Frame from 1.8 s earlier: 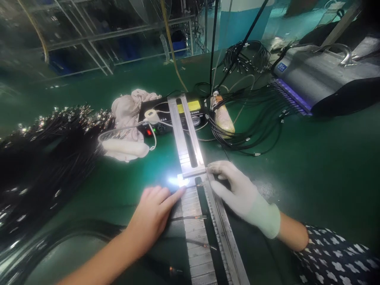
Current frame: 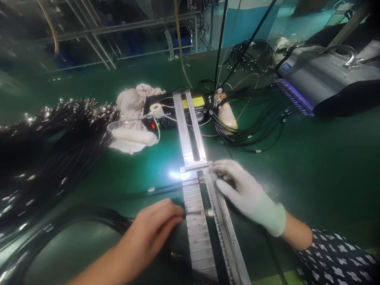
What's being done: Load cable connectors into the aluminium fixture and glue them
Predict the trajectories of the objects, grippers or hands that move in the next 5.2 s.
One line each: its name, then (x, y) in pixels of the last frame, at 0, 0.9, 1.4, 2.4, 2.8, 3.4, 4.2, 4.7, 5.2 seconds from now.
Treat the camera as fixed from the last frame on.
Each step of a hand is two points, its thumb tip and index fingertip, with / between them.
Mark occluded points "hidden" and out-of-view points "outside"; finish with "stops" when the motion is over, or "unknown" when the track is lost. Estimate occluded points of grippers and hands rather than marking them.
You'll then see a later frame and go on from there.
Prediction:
black cable with metal connectors: (186, 213) (191, 189) (189, 190) (198, 206) (197, 205) (199, 205) (199, 198) (199, 201) (199, 201)
left hand: (176, 220)/(185, 223) (180, 194)/(189, 191) (175, 198)/(189, 192) (211, 204)/(209, 218) (208, 198)/(208, 206) (213, 203)/(208, 208) (200, 205)/(209, 197) (198, 206)/(203, 207) (197, 203)/(202, 208)
right hand: (220, 180)/(211, 172) (222, 178)/(211, 176) (220, 178)/(212, 177) (219, 203)/(221, 215) (217, 195)/(220, 209) (215, 197)/(223, 211) (216, 187)/(213, 198) (216, 187)/(218, 200) (215, 188)/(219, 201)

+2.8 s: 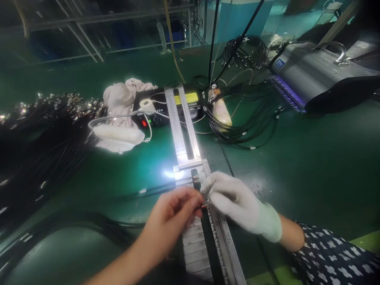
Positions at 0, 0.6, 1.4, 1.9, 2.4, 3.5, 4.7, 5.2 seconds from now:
black cable with metal connectors: (191, 206) (192, 205) (193, 198) (193, 202) (193, 202) (191, 200) (188, 187) (189, 186)
left hand: (202, 198)/(203, 207) (207, 203)/(202, 208) (194, 205)/(203, 197) (192, 206)/(197, 208) (191, 204)/(196, 208) (190, 202)/(196, 206) (180, 190)/(187, 193) (182, 189)/(188, 189)
right hand: (211, 194)/(214, 209) (210, 197)/(218, 211) (211, 187)/(208, 198) (210, 187)/(212, 199) (210, 187)/(213, 201) (210, 189)/(216, 205) (219, 167)/(215, 176) (219, 167)/(213, 175)

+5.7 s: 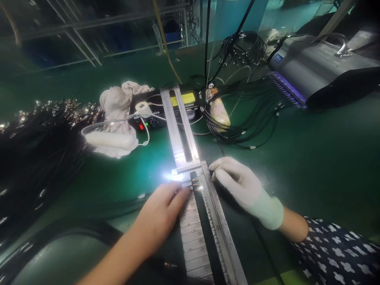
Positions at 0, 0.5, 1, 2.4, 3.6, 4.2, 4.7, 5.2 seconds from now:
black cable with metal connectors: (188, 188) (188, 188) (188, 188) (180, 193) stops
black cable with metal connectors: hidden hidden hidden (159, 270) (190, 231) (180, 199) (183, 199) (179, 199)
left hand: (179, 195)/(188, 193) (184, 194)/(186, 197) (183, 195)/(188, 193) (170, 205)/(188, 193) (186, 238)/(195, 232) (172, 202)/(176, 203) (171, 209)/(182, 202) (168, 258)/(175, 248)
right hand: (217, 170)/(213, 181) (217, 171)/(212, 181) (216, 172)/(212, 182) (214, 171)/(210, 181) (222, 190)/(218, 202) (221, 187)/(218, 199) (224, 198)/(204, 191) (221, 196)/(204, 194)

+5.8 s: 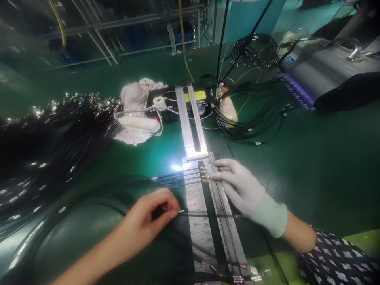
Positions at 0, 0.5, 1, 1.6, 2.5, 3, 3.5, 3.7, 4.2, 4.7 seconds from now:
black cable with metal connectors: (181, 211) (194, 217) (172, 246) (187, 188) stops
black cable with metal connectors: hidden hidden hidden hidden hidden hidden hidden (165, 242) (180, 206) (193, 204)
small bundle of black cables: (83, 202) (83, 202) (83, 202) (83, 202) (83, 202) (45, 248) (68, 214) (74, 204) stops
left hand: (176, 208)/(174, 218) (194, 209)/(199, 211) (165, 246)/(166, 255) (182, 188)/(184, 192) (176, 210)/(190, 199) outside unknown
right hand: (225, 181)/(210, 179) (226, 181)/(211, 179) (225, 182)/(211, 180) (226, 181)/(211, 179) (225, 181)/(211, 180) (225, 183)/(212, 182) (226, 183)/(213, 182) (226, 182)/(213, 182) (225, 181)/(212, 181) (216, 202)/(216, 207)

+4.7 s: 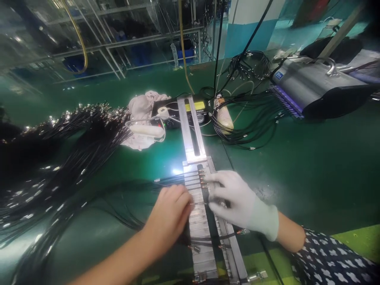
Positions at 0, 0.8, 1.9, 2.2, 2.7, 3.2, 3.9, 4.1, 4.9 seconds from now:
black cable with metal connectors: (192, 203) (185, 201) (192, 193) (190, 193) stops
black cable with metal connectors: (191, 238) (191, 238) (191, 238) (191, 238) (186, 236) (193, 212) (188, 200) stops
left hand: (188, 203)/(189, 208) (176, 204)/(181, 204) (183, 199)/(190, 196) (176, 205)/(192, 195) (179, 231)/(179, 242) (183, 221)/(192, 216) (165, 207)/(187, 201) (166, 207)/(188, 202) (171, 214)/(189, 201)
right hand: (214, 201)/(214, 205) (218, 187)/(214, 191) (218, 184)/(214, 189) (217, 184)/(213, 188) (218, 186)/(215, 191) (218, 185)/(215, 190) (217, 184)/(214, 189) (218, 184)/(214, 188) (218, 185)/(211, 189)

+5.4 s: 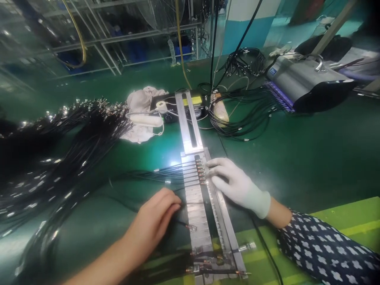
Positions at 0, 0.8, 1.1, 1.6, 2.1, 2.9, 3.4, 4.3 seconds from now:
black cable with metal connectors: (184, 203) (187, 191) (185, 193) (192, 196) (193, 192) (189, 195) (185, 187) (185, 187)
small bundle of black cables: (83, 196) (83, 196) (83, 196) (83, 196) (83, 196) (83, 196) (67, 264) (37, 256)
left hand: (176, 207)/(181, 210) (170, 197)/(186, 191) (170, 213)/(184, 204) (180, 202)/(193, 199) (185, 196)/(195, 194) (177, 207)/(193, 197) outside/(157, 251) (113, 242)/(123, 243)
right hand: (215, 176)/(208, 180) (214, 174)/(207, 177) (214, 175)/(208, 178) (214, 175)/(207, 178) (215, 173)/(208, 177) (208, 172)/(205, 163) (210, 168)/(208, 161) (210, 171)/(208, 169)

